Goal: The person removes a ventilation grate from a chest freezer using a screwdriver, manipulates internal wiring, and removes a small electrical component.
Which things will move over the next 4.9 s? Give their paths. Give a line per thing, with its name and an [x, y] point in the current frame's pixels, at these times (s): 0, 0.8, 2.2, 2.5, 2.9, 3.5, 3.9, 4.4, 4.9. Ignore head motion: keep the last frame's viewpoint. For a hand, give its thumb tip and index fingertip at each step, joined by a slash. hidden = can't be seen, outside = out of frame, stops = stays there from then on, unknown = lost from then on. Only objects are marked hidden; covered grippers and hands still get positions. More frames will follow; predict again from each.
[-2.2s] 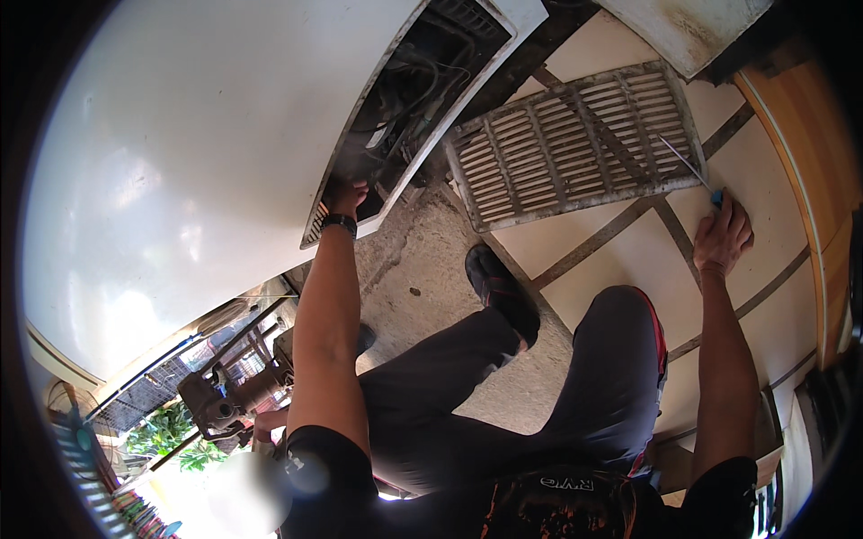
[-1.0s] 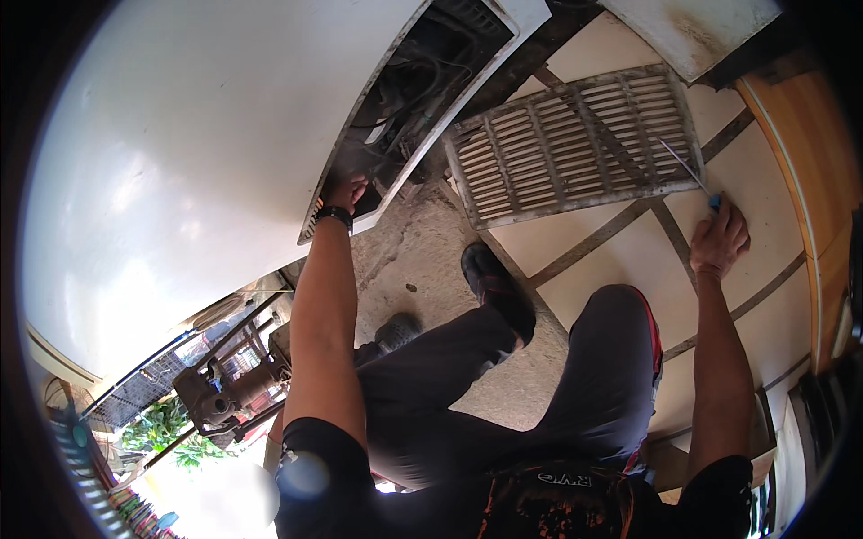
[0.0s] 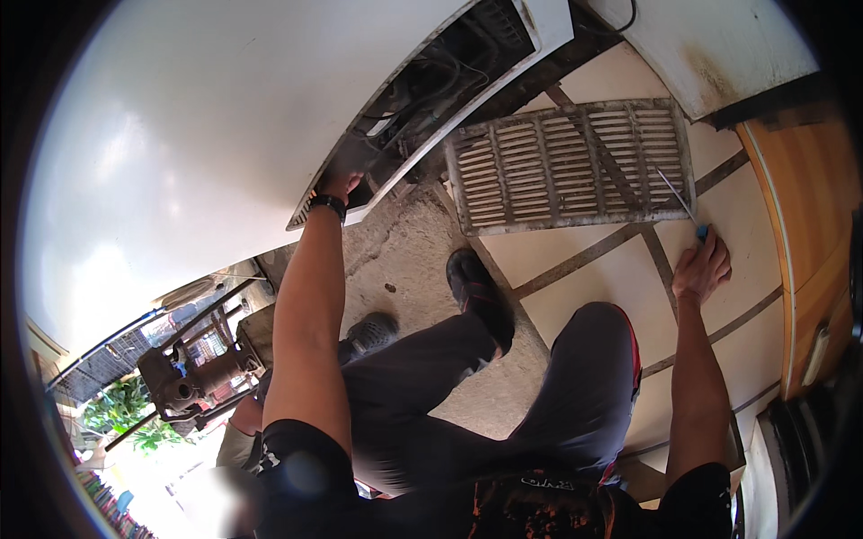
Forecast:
left hand: [339, 150]/[350, 154] [351, 146]/[356, 148] [345, 139]/[353, 147] [340, 139]/[349, 148] [337, 139]/[348, 150] [329, 142]/[342, 155] [334, 145]/[347, 157] [340, 163]/[341, 169] [334, 162]/[337, 165]

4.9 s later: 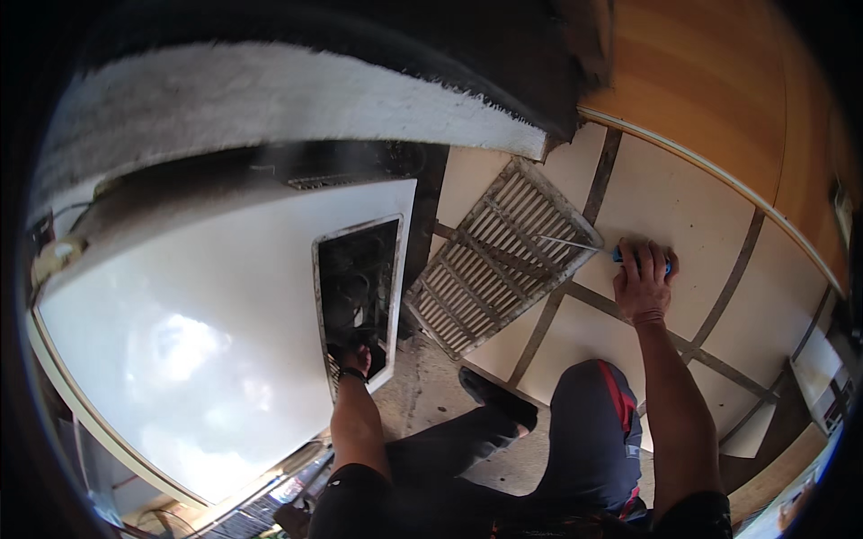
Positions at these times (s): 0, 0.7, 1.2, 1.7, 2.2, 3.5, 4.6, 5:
left hand: [353, 341]/[356, 342] [340, 341]/[349, 340] [344, 336]/[353, 336] [351, 319]/[364, 316] [346, 312]/[349, 305] [359, 271]/[358, 265] stops

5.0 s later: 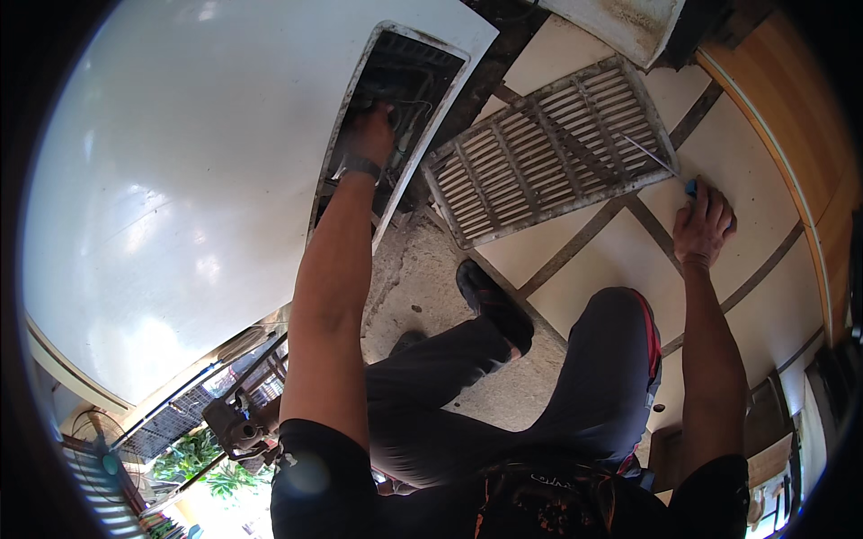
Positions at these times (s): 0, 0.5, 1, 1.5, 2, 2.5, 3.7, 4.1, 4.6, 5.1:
blue-handled screwdriver: [688, 185] [687, 184] [686, 184] [687, 184] [688, 184] [688, 183] [595, 197] stops
left hand: [384, 116]/[386, 108] [390, 112]/[374, 106] [389, 109]/[380, 99] [389, 107]/[375, 102] [390, 105]/[375, 100] [389, 104]/[374, 96] [389, 100]/[369, 91] [400, 96]/[386, 89] stops
right hand: [689, 204]/[701, 177] [689, 205]/[700, 178] [689, 205]/[700, 177] [689, 204]/[701, 177] [689, 205]/[701, 177] [690, 203]/[701, 176] [505, 142]/[518, 107] [378, 86]/[409, 71] [372, 79]/[412, 64] [368, 80]/[409, 58]

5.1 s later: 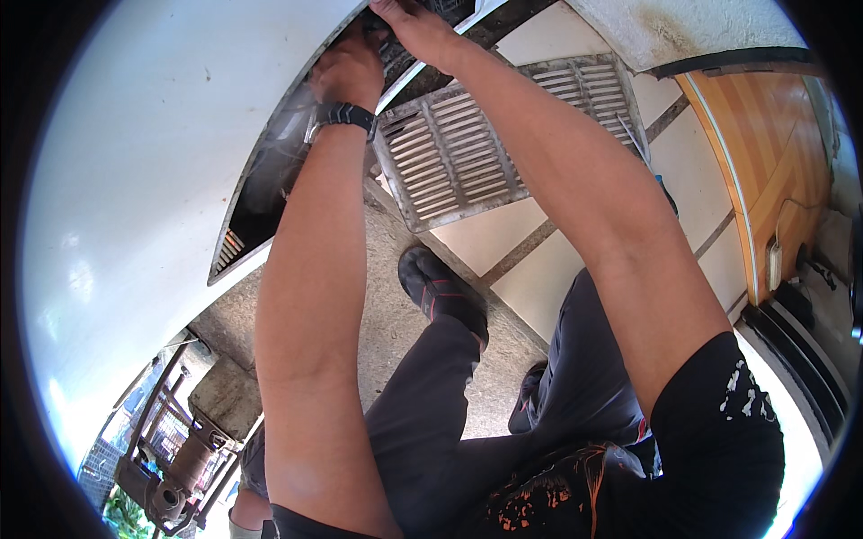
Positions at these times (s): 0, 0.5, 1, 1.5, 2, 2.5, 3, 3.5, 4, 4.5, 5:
left hand: [384, 32]/[367, 26] [389, 31]/[370, 22] [387, 30]/[367, 18] [387, 31]/[366, 16] [385, 29]/[369, 18] [387, 26]/[375, 26] [387, 22]/[380, 27] [361, 28]/[375, 27] [368, 29]/[358, 35] [377, 32]/[362, 20] [384, 32]/[379, 25]
right hand: outside outside outside outside outside/[385, 2] outside/[398, 3] outside/[406, 12] outside/[410, 12] outside/[419, 13] outside/[405, 8] outside/[410, 3]

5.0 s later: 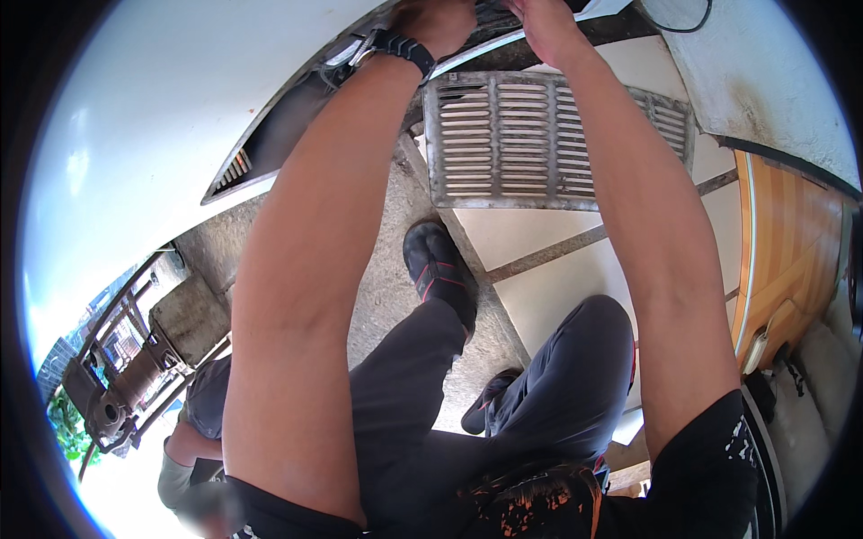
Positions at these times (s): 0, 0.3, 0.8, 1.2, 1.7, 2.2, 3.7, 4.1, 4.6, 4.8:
left hand: outside outside outside [494, 3]/outside [356, 62]/[376, 65] [356, 49]/[371, 52] [293, 78]/[306, 81] stops

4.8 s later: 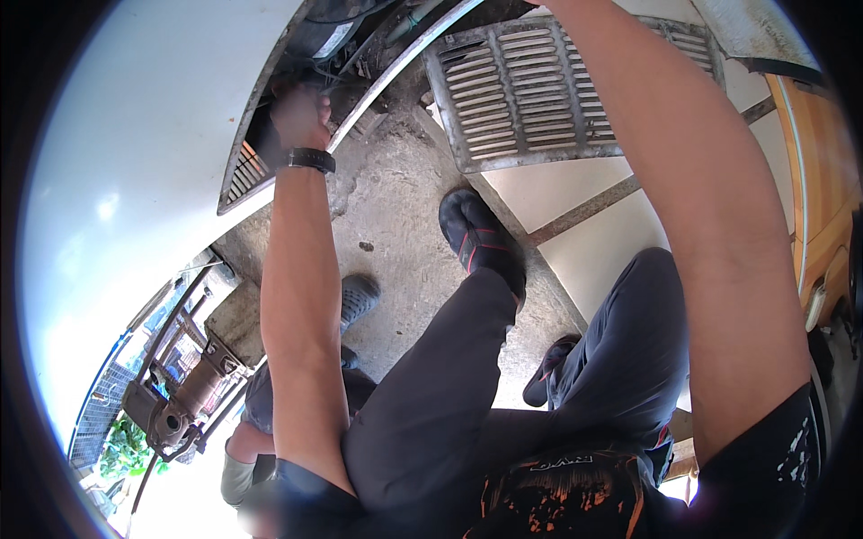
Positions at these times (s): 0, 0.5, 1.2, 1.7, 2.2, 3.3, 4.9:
left hand: [283, 80]/[302, 86] [279, 82]/[302, 89] [281, 84]/[304, 90] [295, 92]/[313, 93] [279, 86]/[304, 85] unknown
right hand: outside outside outside outside outside [727, 102]/[712, 100] unknown

